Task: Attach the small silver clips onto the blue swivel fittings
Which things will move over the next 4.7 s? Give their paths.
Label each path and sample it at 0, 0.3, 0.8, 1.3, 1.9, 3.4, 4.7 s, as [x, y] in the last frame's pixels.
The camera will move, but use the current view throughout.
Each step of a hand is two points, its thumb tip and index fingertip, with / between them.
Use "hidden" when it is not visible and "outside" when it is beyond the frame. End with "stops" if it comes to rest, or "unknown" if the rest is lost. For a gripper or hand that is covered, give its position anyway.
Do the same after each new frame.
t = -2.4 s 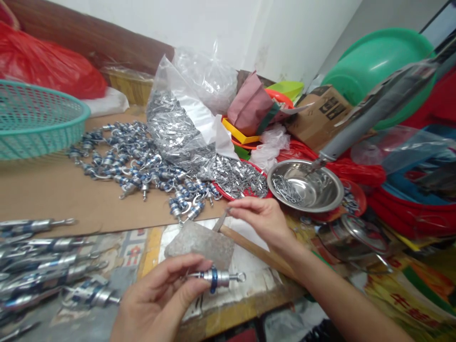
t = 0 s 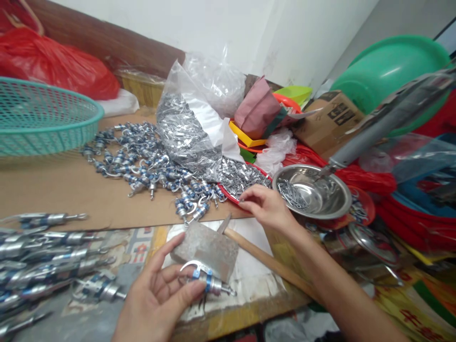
blue and silver swivel fitting: [208, 280] [206, 282] [206, 284] [206, 281] [208, 281] [212, 268] [208, 275]
left hand: [204, 272]/[180, 237] [205, 275]/[181, 239] [205, 275]/[182, 239] [205, 276]/[183, 238] [205, 275]/[183, 238] [204, 272]/[209, 271] [203, 278]/[212, 274]
right hand: [242, 204]/[237, 203] [214, 269]/[209, 272] [208, 269]/[211, 273] [201, 268]/[199, 261] [243, 241]/[242, 227] [248, 192]/[249, 187] [218, 297]/[210, 286]

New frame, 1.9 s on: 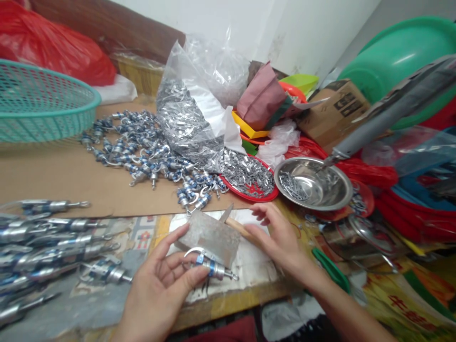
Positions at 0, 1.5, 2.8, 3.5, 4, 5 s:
blue and silver swivel fitting: [211, 267] [214, 255] [211, 260] [210, 258] [210, 266] [210, 267]
small hammer with wooden handle: [256, 238] [272, 247] stops
left hand: [209, 261]/[185, 227] [207, 258]/[212, 258] [207, 264]/[216, 260] [209, 271]/[221, 261] [201, 258]/[206, 265] [212, 261]/[188, 228]
right hand: [244, 230]/[243, 217] [250, 183]/[250, 179] [221, 281]/[214, 271] [220, 258]/[215, 266] [226, 285]/[212, 282] [244, 181]/[246, 175]

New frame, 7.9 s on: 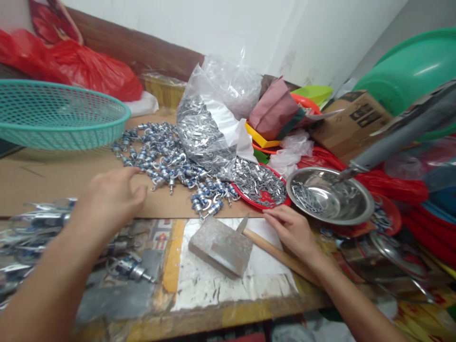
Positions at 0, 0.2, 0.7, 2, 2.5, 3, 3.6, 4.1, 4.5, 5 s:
blue and silver swivel fitting: hidden hidden [216, 220] [222, 262] [224, 270] stops
left hand: [157, 177]/[152, 172] [178, 167]/[172, 173] [230, 221]/[221, 212] [220, 259]/[222, 258] [221, 264]/[226, 271] unknown
right hand: [266, 216]/[260, 213] [257, 195]/[257, 191] [263, 185]/[263, 188] [238, 282]/[226, 278] [236, 280]/[225, 273] [239, 239]/[236, 240] [261, 191]/[259, 190] [228, 259]/[225, 262] [208, 260]/[213, 263] [270, 251]/[265, 242]

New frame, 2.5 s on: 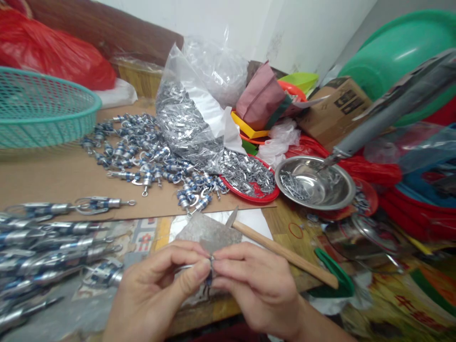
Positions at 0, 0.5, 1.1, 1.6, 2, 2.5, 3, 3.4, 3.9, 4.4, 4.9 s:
blue and silver swivel fitting: [209, 269] [210, 270] [212, 271] [211, 271] [212, 272] [211, 270] [212, 272] [212, 269] [215, 253] [214, 248] [216, 254]
small hammer with wooden handle: [274, 247] [274, 247] [274, 247] [274, 247] [274, 247] [271, 245] [282, 273] [274, 243] [271, 249] stops
right hand: [221, 278]/[209, 272] [227, 233]/[224, 234] [250, 183]/[247, 182] [214, 256]/[212, 259] [192, 259]/[199, 261] [260, 242]/[254, 233] [273, 281]/[245, 251] [255, 240]/[248, 224] [242, 183]/[244, 184] [233, 202]/[231, 207] [211, 263]/[210, 249]

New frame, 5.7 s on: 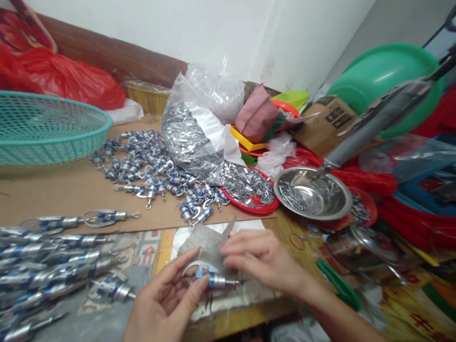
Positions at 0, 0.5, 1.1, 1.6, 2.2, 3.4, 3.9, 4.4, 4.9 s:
blue and silver swivel fitting: [210, 279] [210, 280] [209, 279] [210, 279] [212, 280] hidden hidden hidden [205, 271]
small hammer with wooden handle: [271, 261] [271, 261] [271, 261] [271, 261] [263, 254] [270, 261] stops
left hand: [214, 276]/[201, 252] [208, 271]/[186, 243] stops
right hand: [225, 249]/[218, 249] [240, 202]/[240, 196] [255, 190]/[250, 190] [205, 267]/[202, 272] [250, 242]/[247, 230] [250, 217]/[245, 217] [232, 175]/[233, 169] [246, 181]/[242, 183] [210, 267]/[210, 279]

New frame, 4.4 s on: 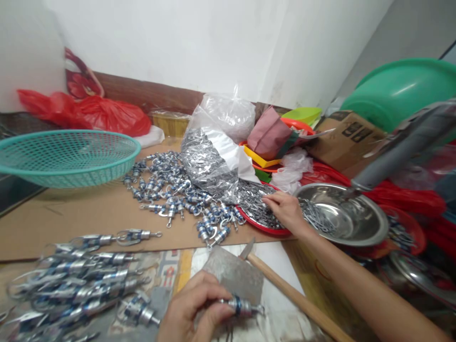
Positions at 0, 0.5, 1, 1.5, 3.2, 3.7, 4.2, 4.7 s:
blue and silver swivel fitting: hidden [226, 300] [164, 243] [224, 312] hidden hidden [230, 308] [228, 307]
right hand: [262, 200]/[258, 202] [232, 296]/[232, 310] [226, 296]/[223, 267] [244, 335]/[224, 325] [312, 205]/[304, 195] [263, 198]/[263, 193] [242, 241]/[239, 242] [224, 284]/[219, 292]

